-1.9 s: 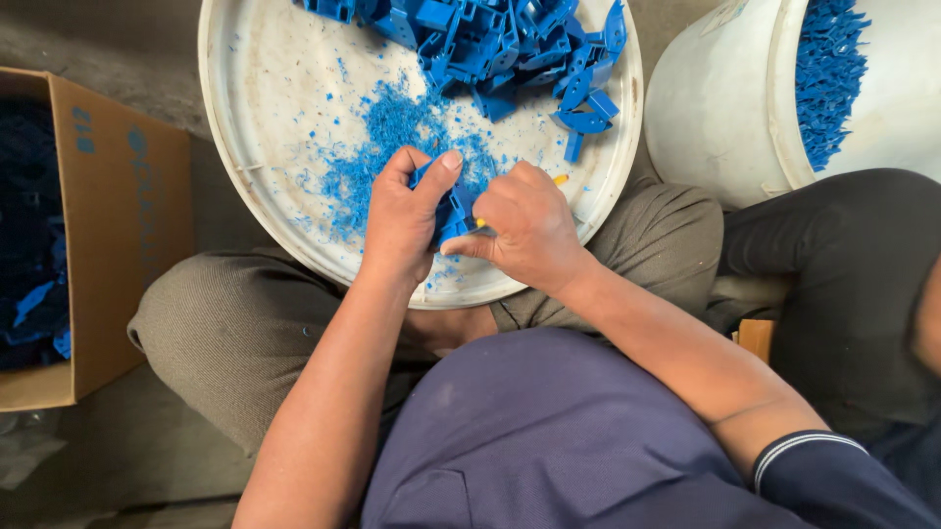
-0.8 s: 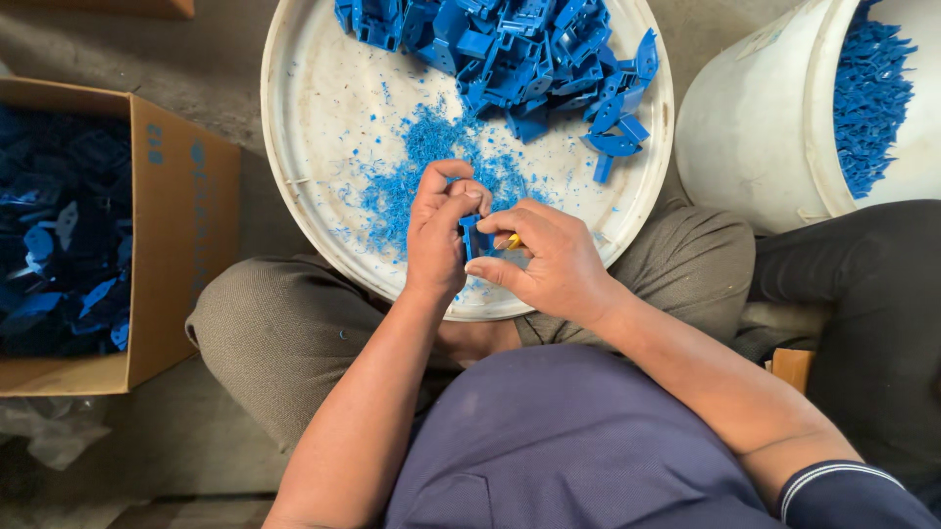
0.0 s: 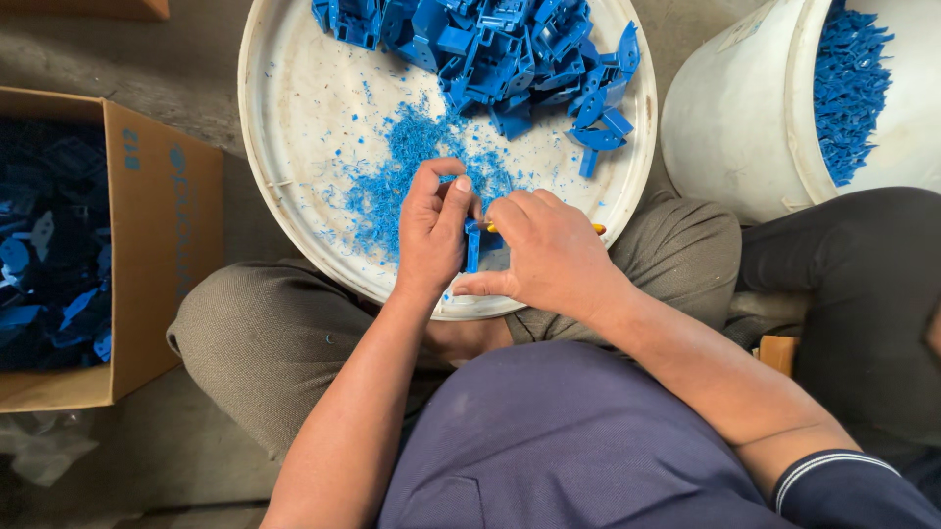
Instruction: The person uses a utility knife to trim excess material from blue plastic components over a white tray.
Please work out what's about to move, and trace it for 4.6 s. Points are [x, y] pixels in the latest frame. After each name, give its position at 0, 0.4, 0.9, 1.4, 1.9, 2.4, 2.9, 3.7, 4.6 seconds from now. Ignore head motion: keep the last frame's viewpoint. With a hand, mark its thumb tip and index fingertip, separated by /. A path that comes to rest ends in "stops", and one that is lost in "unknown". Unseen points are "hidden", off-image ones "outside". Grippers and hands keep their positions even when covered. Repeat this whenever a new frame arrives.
yellow utility knife: [507, 228] [506, 229] [505, 232] [508, 235] [499, 230] [492, 232] [492, 249] stops
left hand: [468, 181]/[468, 174] [470, 183]/[470, 177] [471, 182]/[471, 179] [479, 186]/[479, 183] [450, 169]/[453, 169] stops
right hand: [460, 296]/[499, 231] [462, 297]/[498, 231] [461, 293]/[498, 233] [466, 293]/[499, 239] [458, 299]/[488, 231] [451, 286]/[490, 235] [451, 279]/[493, 255] [450, 276]/[493, 247] [449, 276]/[500, 251]

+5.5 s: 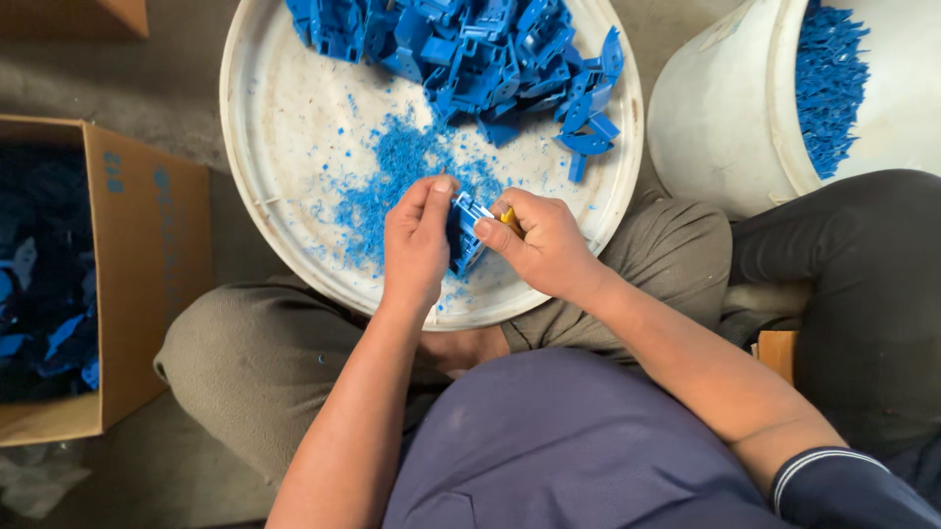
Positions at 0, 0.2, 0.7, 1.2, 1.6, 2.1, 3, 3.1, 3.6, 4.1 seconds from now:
blue plastic component: [465, 232] [466, 231] [466, 227] [467, 227] [465, 225] [468, 226] [458, 197] [459, 197] [454, 190] [442, 227]
yellow utility knife: [509, 219] [510, 211] [496, 212] [493, 218] [489, 223] [491, 231] [496, 215] [496, 219] [493, 231] [456, 230]
left hand: [444, 182]/[461, 190] [448, 186]/[461, 211] [443, 187]/[454, 207] [448, 186]/[456, 216] [447, 184]/[452, 217] [454, 186]/[460, 214] [451, 211]/[443, 214] [453, 213]/[443, 215] [453, 197]/[446, 205] [422, 171]/[428, 201]
right hand: [478, 230]/[502, 228] [474, 230]/[498, 212] [452, 276]/[490, 217] [450, 273]/[490, 223] [447, 272]/[491, 228] [454, 255]/[496, 244] [457, 244]/[497, 228] [457, 243]/[499, 229] [458, 243]/[501, 244] [473, 238]/[467, 231]

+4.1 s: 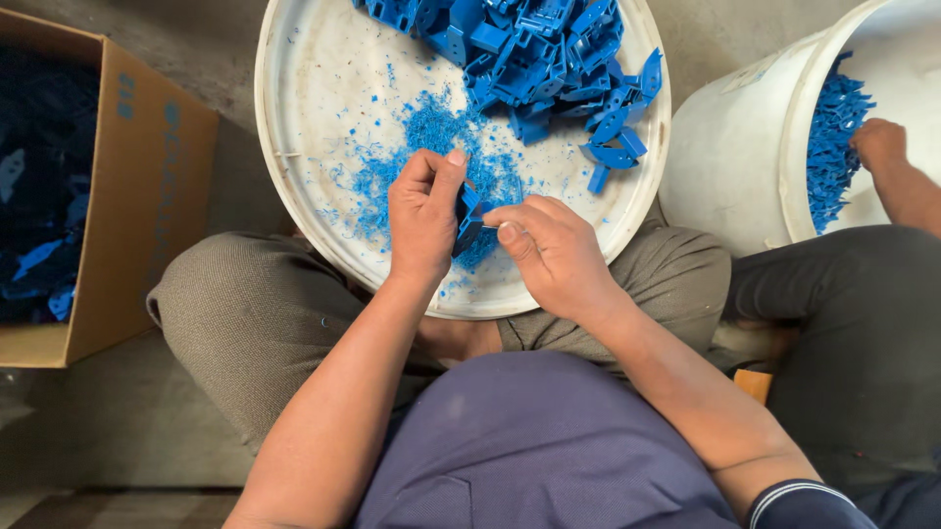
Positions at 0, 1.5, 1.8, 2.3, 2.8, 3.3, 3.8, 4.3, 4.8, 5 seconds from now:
blue plastic component: [466, 215] [476, 218] [483, 219] [486, 225] [481, 229] [478, 218] [476, 219] [474, 222] [468, 205] [468, 200]
yellow utility knife: [484, 219] [500, 206] [525, 215] [512, 219] [505, 226] [495, 245] [501, 237] [498, 240] [506, 236] [508, 223]
left hand: [457, 156]/[456, 187] [467, 159]/[465, 185] [479, 164]/[476, 183] [488, 171]/[480, 196] [488, 171]/[477, 200] [479, 166]/[467, 199] [480, 163]/[470, 198] [475, 163]/[462, 201] [438, 148]/[440, 183] [431, 149]/[442, 175]
right hand: [502, 229]/[493, 222] [511, 209]/[497, 208] [481, 248]/[510, 210] [468, 267]/[508, 222] [466, 278]/[506, 231] [460, 267]/[500, 248] [461, 266]/[504, 246] [461, 267]/[503, 249] [461, 253]/[505, 250] [469, 237]/[503, 237]

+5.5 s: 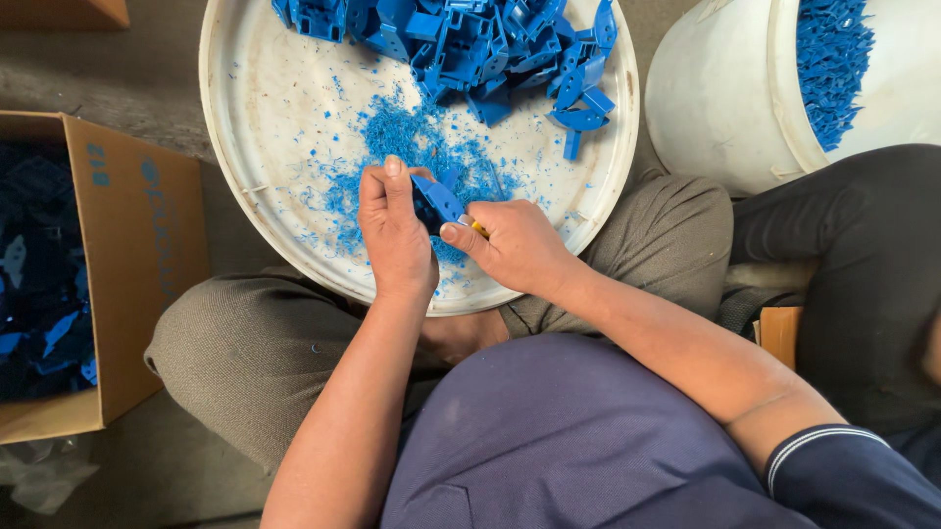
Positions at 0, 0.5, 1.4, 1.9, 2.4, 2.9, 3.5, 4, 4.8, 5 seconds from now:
blue plastic component: [435, 201] [437, 218] [442, 216] [447, 212] [449, 215] [447, 213] [443, 210] [440, 210] [464, 219] [449, 187]
yellow utility knife: [478, 228] [464, 191] [491, 237] [476, 225] [475, 225] [483, 238] [482, 221] [483, 239] [495, 207] [509, 209]
left hand: [390, 165]/[406, 189] [401, 162]/[413, 193] [407, 164]/[415, 192] [423, 167]/[421, 189] [428, 168]/[423, 191] [430, 168]/[423, 190] [388, 163]/[423, 178] [378, 165]/[417, 175] [431, 207]/[448, 208] [444, 187]/[431, 189]
right hand: [443, 235]/[485, 241] [471, 191]/[484, 192] [461, 260]/[479, 236] [444, 259]/[473, 226] [442, 262]/[472, 227] [447, 267]/[477, 246] [454, 252]/[487, 226] [451, 256]/[494, 252] [479, 216]/[480, 223] [490, 220]/[490, 204]

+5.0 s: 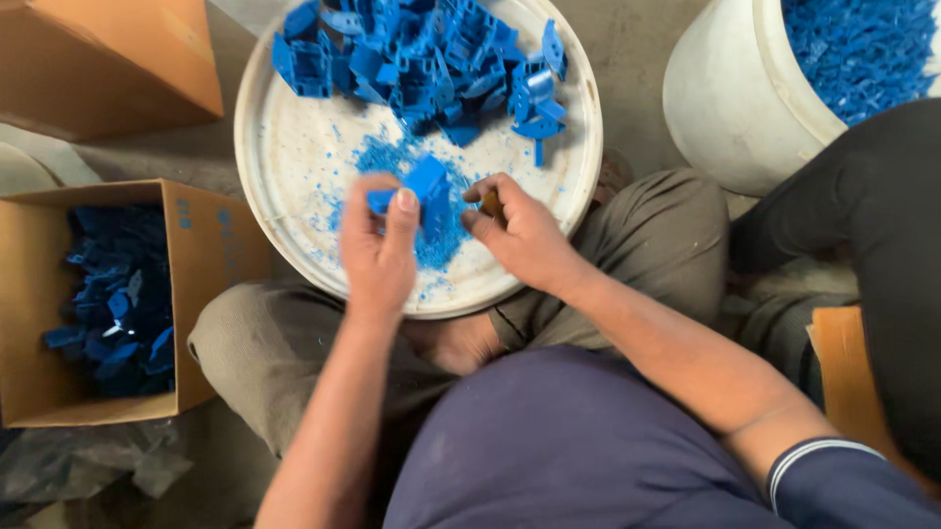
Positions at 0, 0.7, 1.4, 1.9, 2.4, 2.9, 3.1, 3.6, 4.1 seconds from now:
blue plastic component: [418, 188] [312, 141] [335, 157] stops
yellow utility knife: [491, 206] [430, 212] [372, 189] [365, 204] [370, 189] [384, 192] [375, 186] [389, 178] [380, 203]
left hand: [409, 189]/[405, 192] [276, 110]/[285, 127] [310, 128]/[300, 134] [314, 126]/[303, 137] [317, 127]/[303, 138] [321, 128]/[315, 130] [313, 122]/[309, 102] [318, 120]/[306, 142] [320, 123]/[305, 143]
right hand: [472, 217]/[473, 202] [440, 226]/[427, 205] [379, 210]/[392, 210] [376, 222]/[376, 211] [386, 215]/[373, 187] [388, 214]/[387, 193] [382, 210]/[382, 184] [395, 199]/[404, 201] [391, 219]/[373, 223]

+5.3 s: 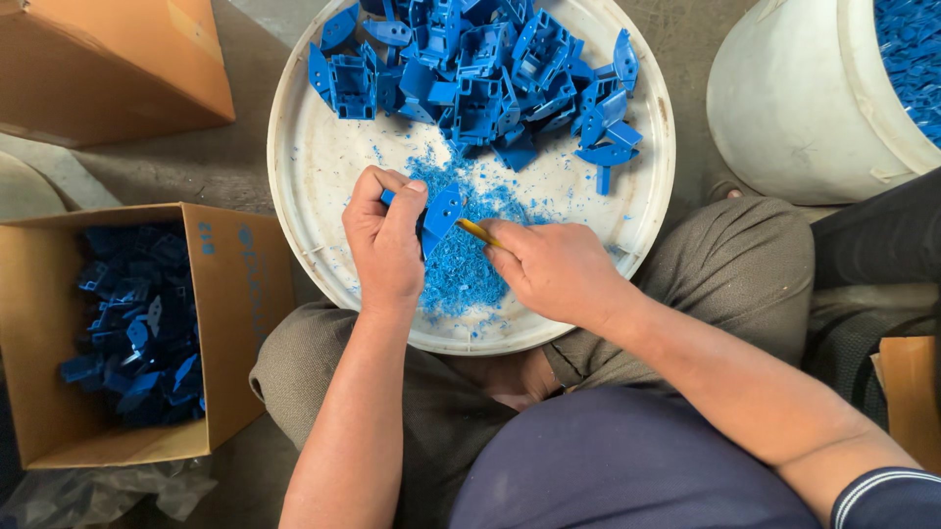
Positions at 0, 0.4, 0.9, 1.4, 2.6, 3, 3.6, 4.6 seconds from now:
blue plastic component: [438, 217] [435, 210] [436, 223] [446, 219] [464, 242] [464, 232] stops
yellow utility knife: [476, 231] [467, 246] [518, 200] [502, 199] [493, 255] [495, 243] [495, 227] [500, 241]
left hand: [417, 185]/[407, 208] [409, 177]/[403, 206] [417, 183]/[413, 208] [499, 251]/[450, 185] [514, 276]/[481, 227] [517, 265]/[481, 222] [526, 248]/[463, 202] [515, 271]/[481, 216]
right hand: [488, 259]/[485, 243] [481, 268]/[473, 244] [507, 237]/[506, 210] [498, 212]/[494, 231] [511, 268]/[506, 246] [513, 261]/[505, 237] [516, 246]/[503, 217] [509, 259]/[506, 236]

